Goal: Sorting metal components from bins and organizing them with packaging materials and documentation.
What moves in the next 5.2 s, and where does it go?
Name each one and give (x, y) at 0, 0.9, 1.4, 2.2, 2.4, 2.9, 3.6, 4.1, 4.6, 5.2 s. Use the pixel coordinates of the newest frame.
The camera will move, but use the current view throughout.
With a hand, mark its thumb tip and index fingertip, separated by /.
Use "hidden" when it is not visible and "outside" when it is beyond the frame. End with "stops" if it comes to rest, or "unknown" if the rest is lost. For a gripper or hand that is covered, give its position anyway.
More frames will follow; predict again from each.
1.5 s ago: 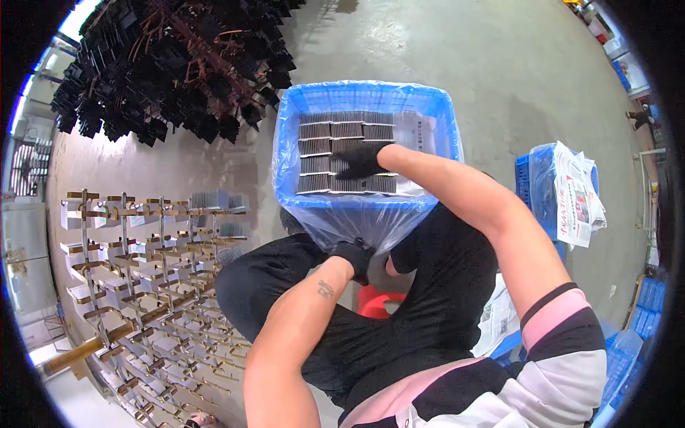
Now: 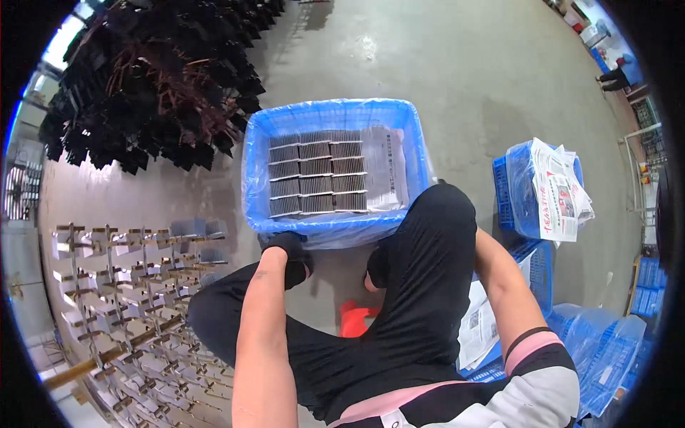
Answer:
clear plastic crate liner: (334, 233) (320, 236) stops
finned aluminum heat sink: hidden (201, 342) (201, 342) (208, 309) (235, 304) (220, 324) (260, 274) (370, 132) (369, 128) (323, 161)
left hand: (303, 242)/(297, 223) (227, 371)/(222, 371) (248, 312)/(252, 315) (230, 282)/(230, 275) (252, 293)/(240, 288) (253, 319)/(246, 318) (307, 275)/(256, 257) (273, 262)/(236, 247) (279, 264)/(245, 241) (283, 264)/(258, 245)
right hand: (430, 198)/(436, 183) (461, 140)/(456, 132) (333, 171)/(323, 158) (346, 191)/(336, 184) (336, 209)/(331, 198) (327, 209)/(323, 193) (304, 244)/(301, 171) (394, 144)/(386, 126) (388, 138)/(385, 131) (393, 141)/(381, 125)

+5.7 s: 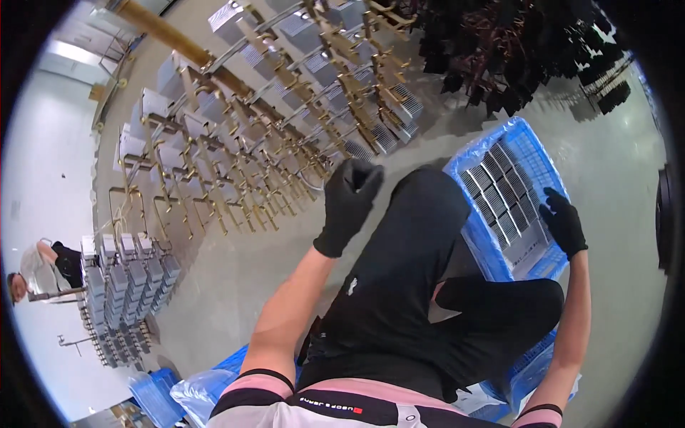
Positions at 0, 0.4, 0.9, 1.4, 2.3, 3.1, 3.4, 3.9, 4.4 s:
finned aluminum heat sink: (361, 149) (361, 149) (361, 149) (360, 152) (357, 143) (357, 150) (362, 151) (365, 152) (391, 152)
left hand: (383, 177)/(376, 179) (376, 175)/(361, 182) (390, 163)/(378, 172) (381, 159)/(368, 167) (374, 156)/(365, 162) (368, 157)/(351, 162) (371, 159)/(360, 164) (367, 160)/(357, 161) (394, 179)/(367, 168)
right hand: (545, 209)/(548, 191) (527, 218)/(523, 204) (533, 220)/(528, 204) (531, 220)/(527, 207) (531, 220)/(528, 205) (525, 212)/(523, 202) (526, 214)/(523, 204) (523, 214)/(521, 205) (526, 209)/(528, 190)

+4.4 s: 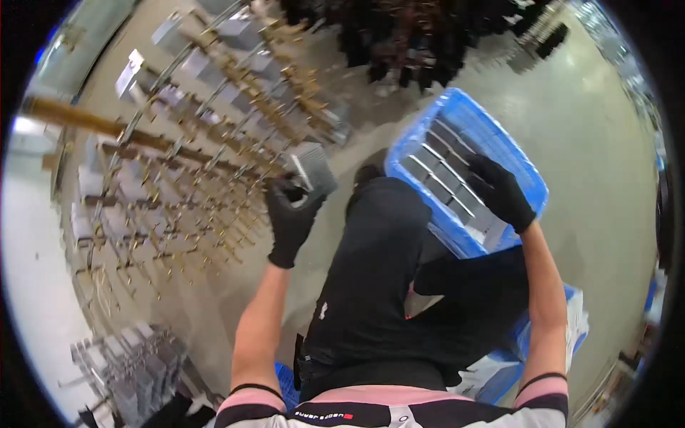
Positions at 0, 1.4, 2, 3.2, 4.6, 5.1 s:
finned aluminum heat sink: (312, 169) (497, 194) stops
finned aluminum heat sink: hidden hidden hidden (331, 154) (392, 99) (514, 183)
left hand: (326, 192)/(297, 189) (469, 154)/(462, 133) (425, 108)/(409, 111) (342, 161)/(339, 162) (405, 128)/(382, 113) (501, 173)/(497, 139)
right hand: (472, 181)/(469, 160) (496, 205)/(501, 187) (519, 162)/(519, 146) (498, 201)/(495, 189) (478, 166)/(477, 138) (518, 193)/(530, 174)

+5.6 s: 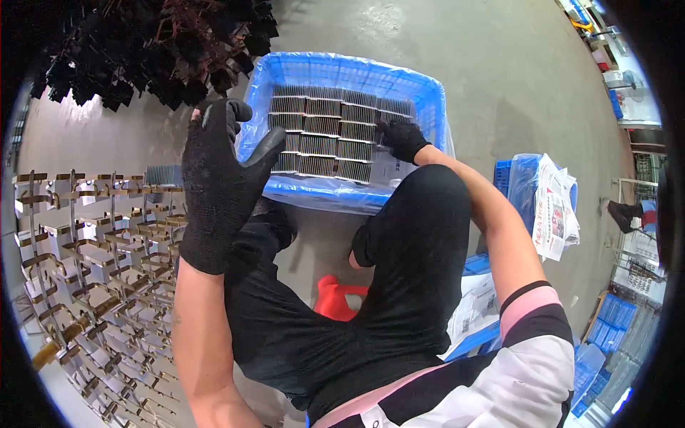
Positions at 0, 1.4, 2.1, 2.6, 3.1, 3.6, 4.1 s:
finned aluminum heat sink: (164, 177) (164, 177) (167, 175) (157, 182) (187, 159) (187, 165) (325, 88)
left hand: (275, 130)/(245, 117) (214, 268)/(223, 275) (184, 161)/(181, 171) (178, 179)/(169, 185) (200, 161)/(187, 180) (207, 176)/(194, 161) (335, 143)/(295, 118)
right hand: (389, 142)/(375, 121) (352, 167)/(341, 148) (350, 156)/(337, 138) (338, 164)/(324, 142) (357, 163)/(345, 141) (354, 158)/(343, 136) (327, 116)/(323, 75)

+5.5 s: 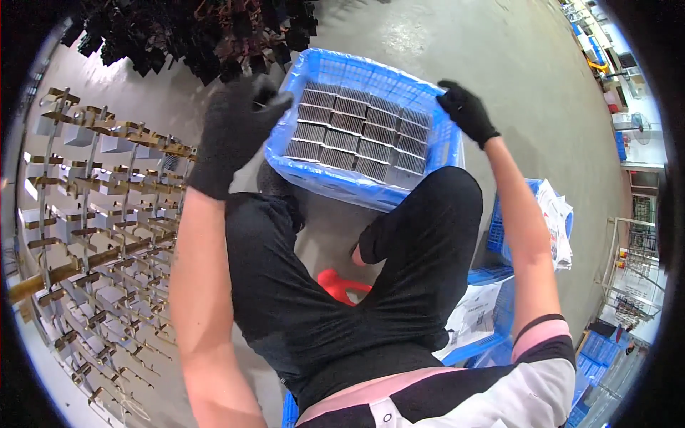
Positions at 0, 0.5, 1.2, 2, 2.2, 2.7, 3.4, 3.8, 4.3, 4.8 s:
finned aluminum heat sink: (175, 163) (175, 163) (196, 156) (223, 136) (212, 141) (300, 69) (416, 169) (411, 171) stops
left hand: (296, 108)/(273, 102) (236, 287)/(233, 297) (221, 170)/(216, 168) (238, 147)/(224, 159) (218, 152)/(214, 156) (286, 105)/(264, 100) (339, 132)/(326, 109) (340, 137)/(328, 113) (341, 139)/(328, 118) (334, 138)/(320, 118)
right hand: (438, 100)/(439, 85) (395, 165)/(380, 149) (383, 150)/(370, 130) (394, 155)/(379, 130) (384, 156)/(366, 131) (361, 130)/(355, 95) (424, 175)/(419, 170) (404, 185)/(407, 167) (402, 140)/(435, 125) (399, 133)/(440, 118)

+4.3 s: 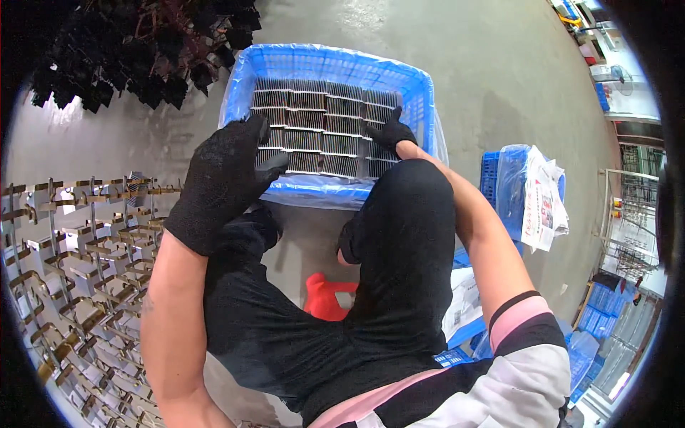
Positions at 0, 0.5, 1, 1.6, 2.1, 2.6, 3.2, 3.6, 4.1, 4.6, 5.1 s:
finned aluminum heat sink: (379, 131) (380, 128) (366, 97) (282, 264) (305, 266) (305, 282) (304, 284) (300, 282) (295, 278) (299, 276) (297, 270)
left hand: (282, 160)/(261, 139) (274, 160)/(254, 140) (272, 160)/(248, 114) (286, 334)/(224, 258) (307, 330)/(229, 281) (304, 351)/(222, 320) (293, 345)/(216, 323) (294, 337)/(220, 320) (283, 332)/(220, 319) (285, 325)/(230, 302) (282, 321)/(234, 296)
right hand: (364, 129)/(399, 105) (360, 122)/(403, 97) (374, 152)/(444, 45) (346, 327)/(334, 165) (338, 306)/(323, 194) (335, 314)/(318, 214) (337, 317)/(310, 209) (334, 317)/(307, 221) (335, 300)/(308, 212) (335, 312)/(304, 226) (332, 300)/(297, 222)

